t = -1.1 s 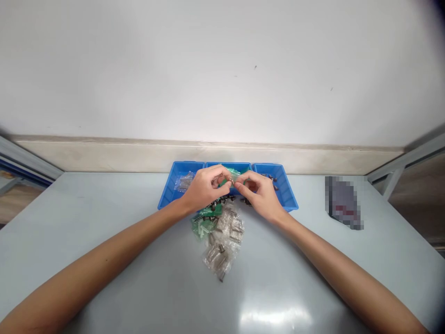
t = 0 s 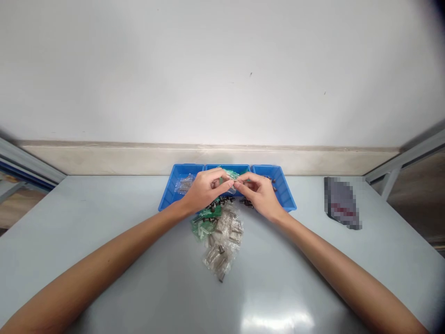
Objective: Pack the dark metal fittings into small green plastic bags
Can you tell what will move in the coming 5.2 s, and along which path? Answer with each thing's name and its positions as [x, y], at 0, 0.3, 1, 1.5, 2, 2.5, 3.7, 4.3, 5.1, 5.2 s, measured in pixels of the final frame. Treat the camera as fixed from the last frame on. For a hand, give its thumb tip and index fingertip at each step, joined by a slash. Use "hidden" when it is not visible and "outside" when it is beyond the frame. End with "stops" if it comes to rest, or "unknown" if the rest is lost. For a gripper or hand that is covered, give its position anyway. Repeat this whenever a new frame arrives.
right hand: [234, 183]/[235, 186] [236, 182]/[237, 185] [237, 181]/[237, 183] [236, 181]/[237, 185] [237, 180]/[237, 183] [240, 182]/[238, 185] [243, 178]/[239, 176] stops

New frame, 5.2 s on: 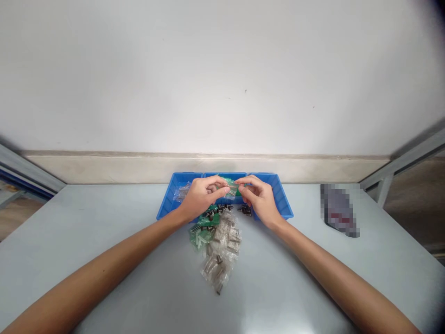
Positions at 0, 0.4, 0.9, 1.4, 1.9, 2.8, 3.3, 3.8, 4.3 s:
small clear plastic bag: [232, 191] [231, 190] [230, 190] [226, 185] [196, 175] hidden hidden hidden hidden
left hand: [230, 190]/[227, 191] [230, 190]/[227, 189] [231, 190]/[229, 187] [225, 183]/[225, 179] [198, 170]/[201, 170] [223, 185]/[223, 187] stops
right hand: [238, 187]/[234, 186] [234, 190]/[234, 190] [234, 191]/[233, 190] [238, 187]/[236, 184] [238, 188]/[235, 188] [238, 188]/[235, 187] [225, 216]/[219, 215] [223, 217]/[222, 215] [221, 218]/[223, 216]

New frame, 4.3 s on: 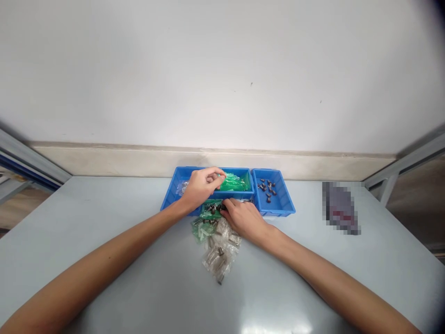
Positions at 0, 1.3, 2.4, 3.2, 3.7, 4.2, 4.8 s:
dark metal fitting: [222, 208] [236, 184] [235, 183] [234, 182] stops
left hand: [226, 178]/[225, 180] [227, 178]/[227, 179] [233, 188]/[232, 183] [231, 185]/[231, 182] stops
right hand: [223, 211]/[225, 210] [235, 187]/[235, 184] [237, 183]/[234, 187] [239, 182]/[236, 184] [238, 184]/[238, 190] [246, 176]/[243, 193] [241, 180]/[241, 190]

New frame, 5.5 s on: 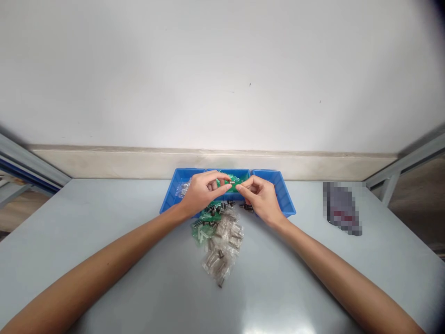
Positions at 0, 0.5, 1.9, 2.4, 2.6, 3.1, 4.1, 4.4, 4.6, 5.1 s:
right hand: [237, 186]/[243, 193] [241, 183]/[237, 184] [235, 187]/[234, 189] [235, 188]/[237, 189] [235, 188]/[236, 188] [234, 189]/[233, 188] [233, 189]/[234, 190] [233, 189]/[235, 191] [233, 189]/[235, 190] [234, 189]/[232, 189]

